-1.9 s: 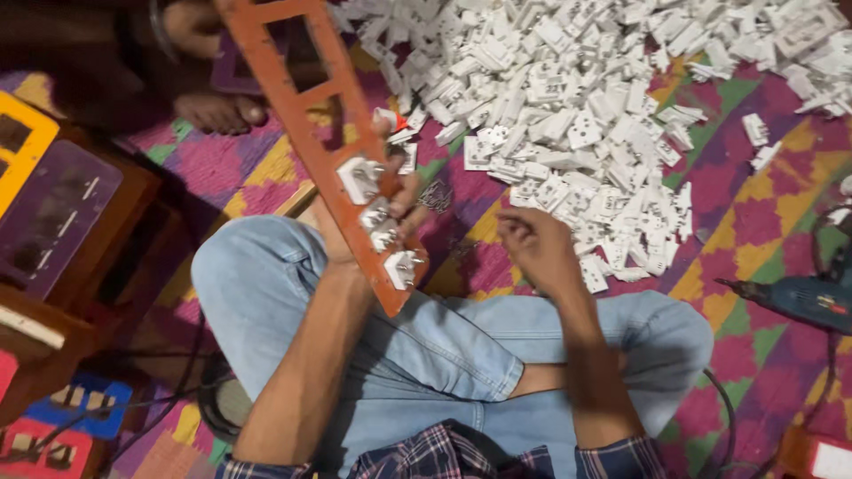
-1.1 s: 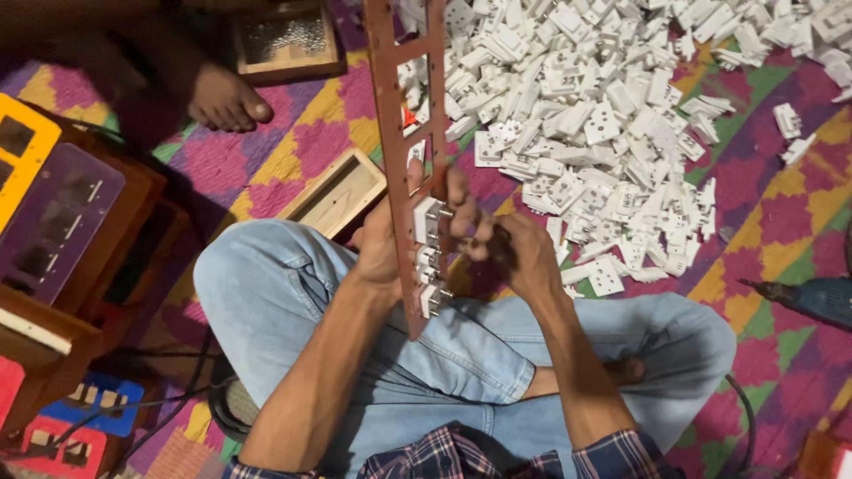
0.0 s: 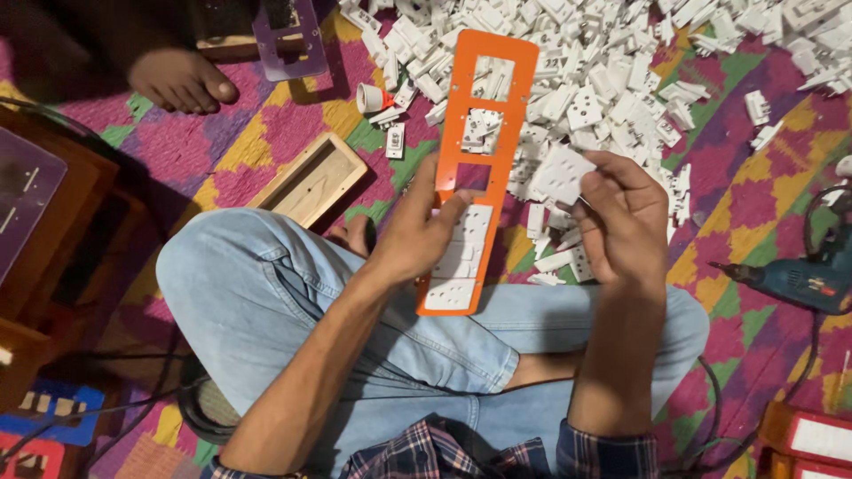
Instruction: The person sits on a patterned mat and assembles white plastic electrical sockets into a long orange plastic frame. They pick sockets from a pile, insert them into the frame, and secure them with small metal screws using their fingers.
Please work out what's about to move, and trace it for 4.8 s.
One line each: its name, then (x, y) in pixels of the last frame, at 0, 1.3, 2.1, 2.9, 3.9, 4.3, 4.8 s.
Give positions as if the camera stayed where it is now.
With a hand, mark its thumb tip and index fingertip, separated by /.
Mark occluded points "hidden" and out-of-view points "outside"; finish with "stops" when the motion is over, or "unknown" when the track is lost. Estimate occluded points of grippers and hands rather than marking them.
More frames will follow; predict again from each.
long orange plastic frame: (474, 173) (429, 140) (490, 166) (491, 168) (464, 157) (457, 174) (464, 191)
white five-pin socket: (562, 177) (429, 140) (487, 176) (488, 181) (464, 155) (446, 185) (451, 237)
left hand: (466, 196)/(463, 164) (402, 153)/(411, 117) (467, 190)/(471, 160) (466, 194)/(472, 163) (434, 154)/(443, 139) (428, 172)/(442, 160) (450, 202)/(489, 190)
right hand: (589, 178)/(589, 160) (433, 200)/(427, 190) (486, 192)/(485, 177) (480, 195)/(482, 180) (491, 231)/(487, 220) (467, 226)/(472, 218) (491, 239)/(503, 226)

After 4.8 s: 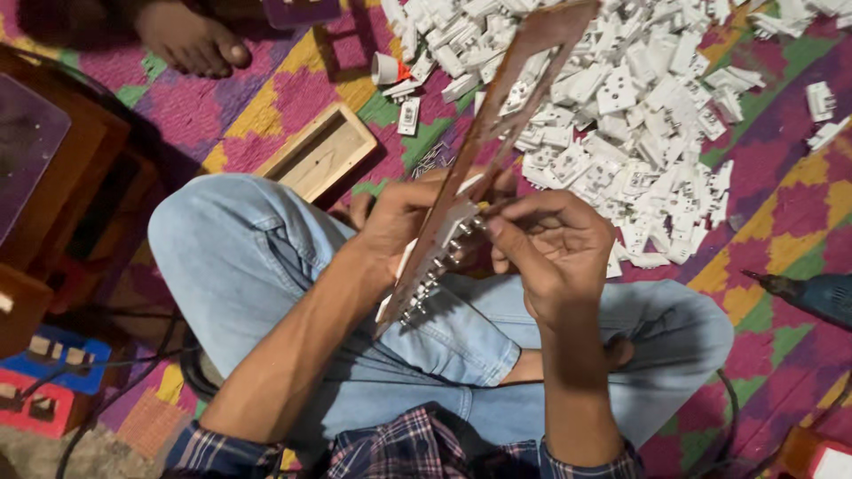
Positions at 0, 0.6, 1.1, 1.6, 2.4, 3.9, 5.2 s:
long orange plastic frame: (473, 173) (486, 184) (469, 178) (448, 162) (472, 162) (474, 209) (468, 248)
white five-pin socket: (455, 221) (467, 225) (464, 217) (447, 204) (469, 180) (477, 224) (466, 258)
white rocker switch: hidden hidden hidden hidden hidden (483, 181) (474, 224)
left hand: (456, 184)/(500, 174) (465, 193)/(508, 185) (461, 187)/(505, 179) (437, 177)/(490, 165) (452, 149)/(468, 158) (452, 187)/(465, 150) (453, 222)/(476, 201)
right hand: (495, 226)/(510, 213) (504, 223)/(522, 212) (497, 218)/(502, 204) (471, 219)/(483, 204) (546, 211)/(559, 194) (541, 192)/(524, 181) (456, 169)/(446, 163)

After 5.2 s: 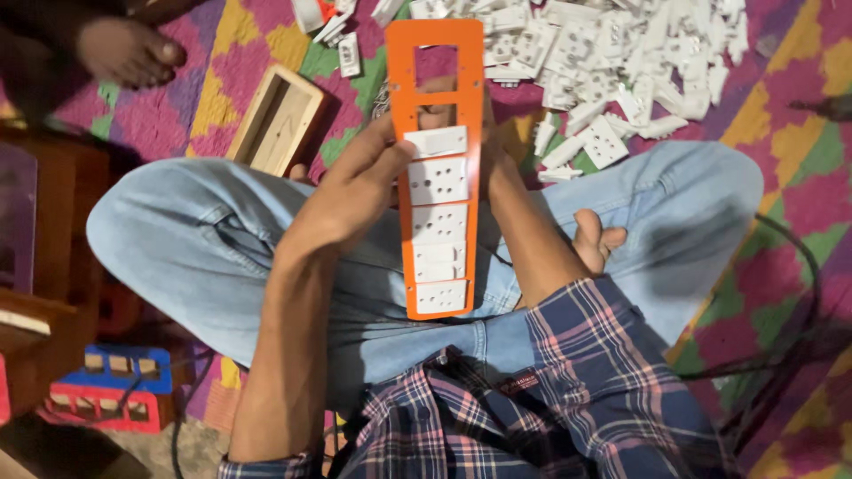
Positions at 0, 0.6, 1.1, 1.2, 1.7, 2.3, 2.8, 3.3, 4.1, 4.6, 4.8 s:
long orange plastic frame: (437, 170) (467, 169) (467, 165) (461, 161) (469, 163) (465, 167) (399, 123) (382, 145) (386, 157) (385, 151) (377, 149)
white five-pin socket: (438, 181) (463, 191) (466, 190) (462, 186) (477, 185) (472, 184) (399, 135) (376, 150) (389, 211) (389, 204) (381, 202)
white rocker switch: (435, 142) (469, 155) (457, 147) (453, 144) (459, 144) (453, 147) (385, 86) (366, 105) (390, 163) (390, 157) (381, 152)
left hand: (410, 147)/(432, 118) (445, 161)/(455, 127) (450, 166)/(453, 150) (448, 163)/(450, 149) (453, 168)/(456, 149) (449, 159)/(451, 143) (356, 95)/(367, 64) (342, 104)/(376, 59) (352, 126)/(428, 101) (361, 120)/(431, 96) (341, 116)/(422, 92)
right hand: (423, 98)/(413, 96) (495, 155)/(508, 137) (453, 156)/(486, 124) (447, 150)/(480, 121) (454, 149)/(473, 119) (448, 149)/(457, 116) (484, 149)/(472, 135) (463, 154)/(465, 152) (424, 152)/(416, 150) (414, 148)/(411, 135) (406, 159)/(403, 145)

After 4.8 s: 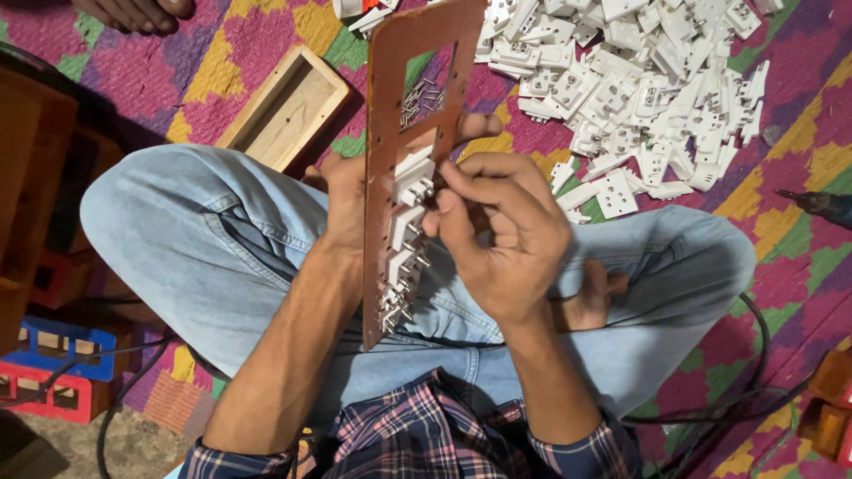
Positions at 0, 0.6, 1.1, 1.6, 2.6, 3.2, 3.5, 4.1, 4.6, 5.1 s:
long orange plastic frame: (413, 170) (418, 163) (418, 165) (425, 174) (418, 165) (408, 164) (406, 155) (457, 149) (493, 157) (488, 154)
white five-pin socket: (406, 226) (419, 216) (421, 205) (422, 227) (419, 217) (408, 214) (411, 202) (452, 177) (485, 192) (484, 186)
white rocker switch: (415, 174) (427, 160) (432, 150) (434, 174) (429, 165) (416, 161) (414, 143) (454, 132) (497, 156) (493, 146)
white rocker switch: hidden hidden hidden hidden hidden hidden hidden hidden (584, 139) (494, 112)
left hand: (384, 131)/(469, 120) (412, 134)/(464, 101) (413, 143)/(460, 95) (410, 161)/(488, 116) (404, 146)/(472, 108) (386, 140)/(462, 114) (395, 131)/(437, 95) (414, 121)/(437, 101) (468, 129)/(483, 101) (459, 121)/(479, 81)
right hand: (448, 192)/(448, 177) (494, 178)/(486, 156) (476, 180)/(476, 183) (478, 180)/(518, 147) (455, 181)/(458, 160) (437, 191)/(448, 164) (487, 152)/(492, 136) (538, 155)/(530, 139) (547, 164)/(608, 131) (541, 120)/(545, 102)

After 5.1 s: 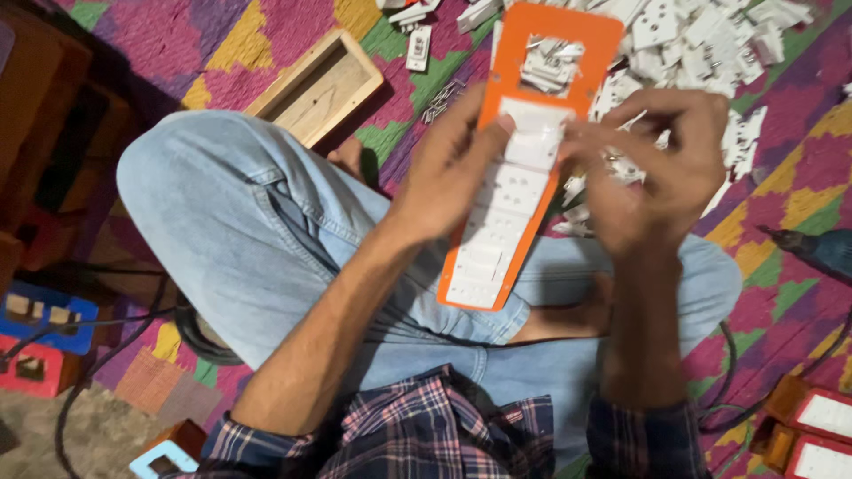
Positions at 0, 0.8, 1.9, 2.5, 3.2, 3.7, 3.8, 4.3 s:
long orange plastic frame: (522, 160) (444, 154) (505, 156) (495, 163) (467, 170) (460, 187) stops
white five-pin socket: (514, 190) (449, 172) (496, 183) (481, 187) (453, 193) (442, 243) stops
white rocker switch: (528, 153) (450, 135) (504, 145) (482, 150) (457, 155) (460, 206) stops
white rocker switch: (535, 120) (448, 104) (519, 114) (508, 116) (463, 124) (474, 178) stops
left hand: (500, 124)/(522, 88) (425, 116)/(441, 85) (487, 125)/(510, 113) (484, 124)/(506, 107) (446, 106)/(484, 72) (456, 155)/(531, 132) (464, 151)/(537, 132) (468, 149)/(539, 129)
right hand: (579, 133)/(588, 117) (459, 142)/(455, 138) (523, 134)/(539, 119) (505, 159)/(503, 132) (489, 184)/(486, 181) (517, 188)/(519, 167) (522, 181)/(518, 162) (516, 174)/(520, 150)

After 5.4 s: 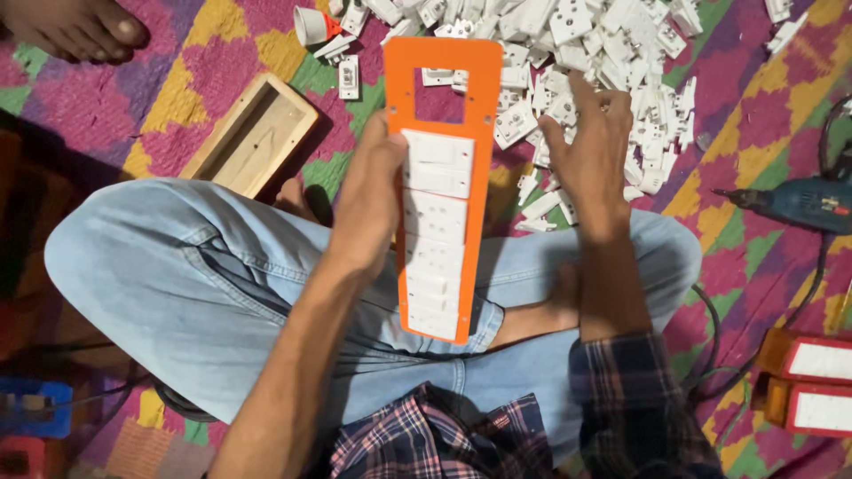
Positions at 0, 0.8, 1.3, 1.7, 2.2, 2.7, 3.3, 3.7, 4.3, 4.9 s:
long orange plastic frame: (439, 193) (469, 202) (385, 193) (414, 195) (436, 196) (448, 205) (449, 203) (450, 202) (391, 188) (382, 233)
white five-pin socket: (435, 217) (463, 227) (394, 214) (420, 219) (434, 223) (443, 231) (445, 228) (447, 227) (402, 218) (399, 273)
white rocker switch: (438, 180) (469, 194) (382, 179) (415, 183) (437, 188) (443, 199) (442, 196) (446, 196) (391, 183) (386, 243)
white rocker switch: (438, 149) (466, 169) (374, 150) (411, 155) (438, 160) (441, 164) (446, 168) (449, 171) (381, 154) (382, 215)
white five-pin socket: hidden (476, 128) (352, 102) (396, 108) (432, 116) (461, 121) (451, 119) (455, 118) (360, 98) (372, 163)
left hand: (394, 135)/(422, 124) (443, 126)/(464, 109) (332, 119)/(339, 93) (370, 146)/(364, 95) (406, 145)/(398, 91) (434, 157)/(427, 98) (424, 155)/(418, 96) (430, 154)/(420, 93) (327, 107)/(339, 61) (353, 142)/(407, 80)
right hand: (544, 124)/(575, 81) (466, 170)/(477, 150) (416, 151)/(410, 140) (387, 151)/(386, 139) (520, 107)/(530, 93) (441, 136)/(448, 127) (431, 141)/(433, 126) (435, 132)/(441, 116) (481, 174)/(476, 160) (489, 166)/(490, 157)

